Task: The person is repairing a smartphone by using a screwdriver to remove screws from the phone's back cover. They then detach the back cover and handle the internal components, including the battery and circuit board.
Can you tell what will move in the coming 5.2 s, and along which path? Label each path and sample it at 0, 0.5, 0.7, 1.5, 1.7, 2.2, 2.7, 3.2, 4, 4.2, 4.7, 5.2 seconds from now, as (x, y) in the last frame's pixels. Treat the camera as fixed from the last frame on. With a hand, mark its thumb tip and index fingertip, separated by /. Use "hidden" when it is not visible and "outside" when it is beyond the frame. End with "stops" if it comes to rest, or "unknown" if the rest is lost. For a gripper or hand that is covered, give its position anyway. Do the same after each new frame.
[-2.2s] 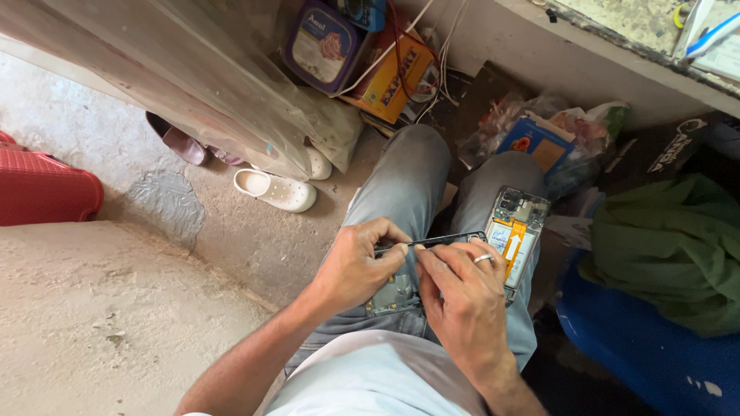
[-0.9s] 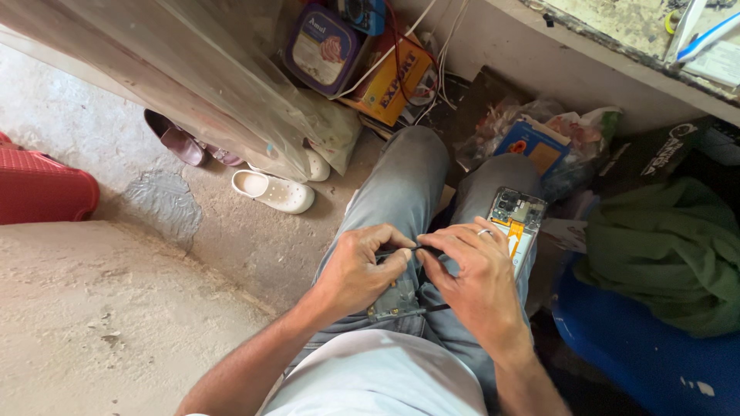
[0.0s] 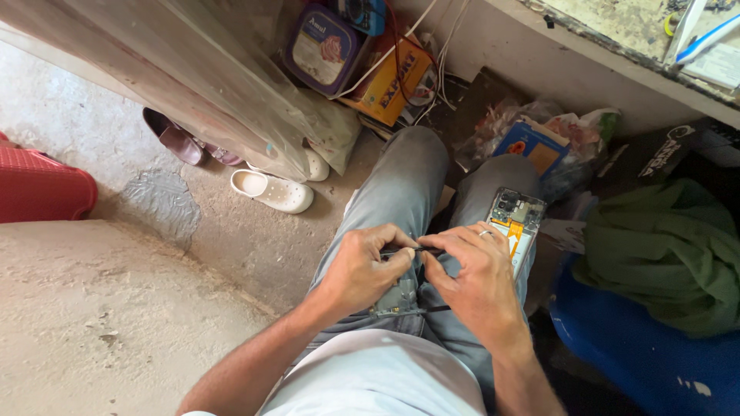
black phone mid-frame: (419, 283) (418, 288) (414, 290) (416, 272) (415, 263) (425, 249) (417, 254) (424, 256) (429, 255) (432, 267) (421, 274) (397, 258)
left hand: (408, 252)/(411, 254) (411, 257)/(414, 253) (412, 258)/(414, 252) (412, 252)/(409, 244) (418, 240)/(411, 226) (427, 239)/(403, 224) (411, 240)/(408, 225) (395, 232)/(389, 221) (397, 233)/(388, 222) (402, 243)/(394, 230) (396, 250)/(391, 242) (373, 237)/(370, 231)
right hand: (423, 257)/(424, 241) (420, 259)/(429, 249) (421, 261)/(429, 250) (421, 250)/(430, 243) (421, 243)/(428, 237) (435, 239)/(440, 222) (425, 239)/(433, 214) outside (583, 133)/(589, 136) (496, 214)/(487, 197) (434, 251)/(429, 245) (409, 235)/(400, 231)

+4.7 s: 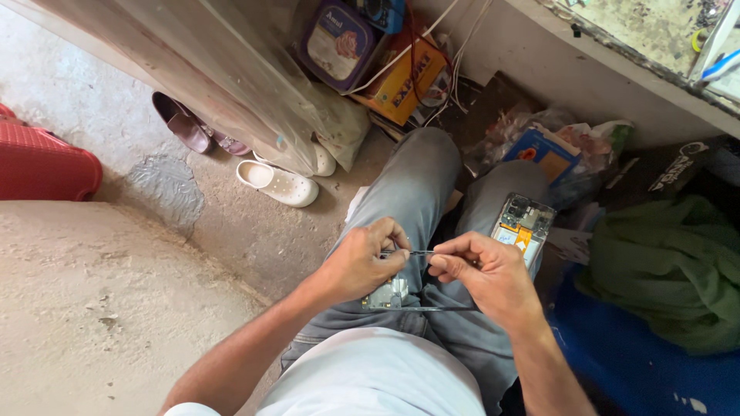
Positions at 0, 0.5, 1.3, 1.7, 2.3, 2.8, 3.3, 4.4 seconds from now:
black phone mid-frame: (428, 281) (404, 263) (388, 257) (386, 257) (384, 256) (383, 256) (387, 255) (389, 247)
left hand: (404, 256)/(400, 247) (381, 240)/(378, 234) (373, 234)/(371, 226) (371, 236)/(368, 227) (371, 233)/(370, 226) (369, 235)/(368, 228) (371, 237)/(368, 226) (378, 230)/(362, 221)
right hand: (442, 259)/(437, 252) (416, 240)/(408, 236) (390, 236)/(390, 227) (387, 232)/(388, 226) (389, 233)/(391, 227) (388, 235)/(390, 230) (629, 64)/(633, 68) outside

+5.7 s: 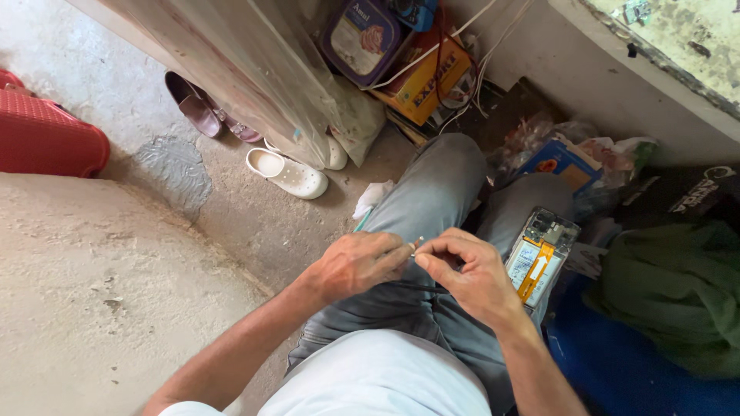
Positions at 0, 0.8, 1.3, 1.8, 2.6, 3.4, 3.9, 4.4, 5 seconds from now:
left hand: (402, 269)/(409, 251) (408, 260)/(396, 248) (405, 261)/(400, 247) (405, 255)/(404, 243) (408, 255)/(404, 244) (402, 263)/(405, 247) (400, 271)/(400, 261) (399, 274)/(400, 270) (399, 275)/(401, 262)
right hand: (420, 261)/(420, 258) (409, 255)/(411, 245) (422, 246)/(422, 239) (417, 243)/(417, 236) (413, 252)/(413, 244) (422, 255)/(416, 243) (423, 265)/(420, 248) (421, 259)/(424, 262) (417, 270)/(413, 254)

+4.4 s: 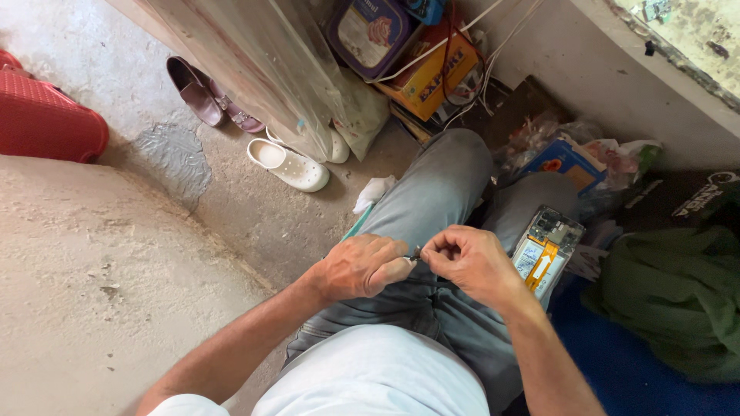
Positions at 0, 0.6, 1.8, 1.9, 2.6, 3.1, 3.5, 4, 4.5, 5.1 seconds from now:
black phone mid-frame: (421, 268) (418, 263) (418, 259) (419, 260) (415, 258) (416, 258) (422, 255) (425, 253) (425, 263) (430, 270)
left hand: (402, 268)/(403, 264) (402, 270)/(404, 256) (405, 266)/(406, 253) (405, 267)/(406, 254) (403, 266)/(407, 253) (404, 267)/(407, 253) (405, 265)/(406, 252) (408, 263)/(418, 243) (404, 238)/(411, 231) (418, 247)/(416, 234)
right hand: (424, 254)/(426, 257) (420, 265)/(417, 248) (421, 263)/(419, 246) (419, 261)/(417, 246) (422, 255)/(422, 242) (423, 261)/(418, 246) (438, 254)/(436, 242) (430, 258)/(433, 245) (440, 247)/(442, 236) (446, 245)/(449, 239)

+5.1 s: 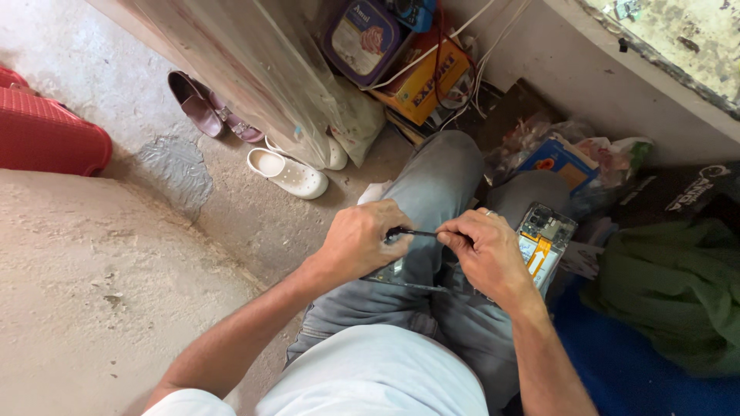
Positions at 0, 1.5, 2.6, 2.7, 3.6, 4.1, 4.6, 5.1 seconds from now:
black phone mid-frame: (423, 261) (410, 247) (397, 246) stops
tiny thin metal strip: hidden (703, 53) (403, 223) (397, 225) hidden hidden hidden hidden
left hand: (411, 239)/(409, 226) (400, 229)/(401, 223) (376, 242)/(376, 220) (377, 242)/(376, 223) (375, 240)/(374, 230) (379, 225)/(374, 231) stops
right hand: (439, 236)/(441, 231) (706, 78)/(704, 81) (409, 233)/(407, 219) (407, 235)/(406, 224) (386, 228)/(386, 221) (391, 227)/(402, 209) (390, 229)/(396, 219) (391, 228)/(394, 219)

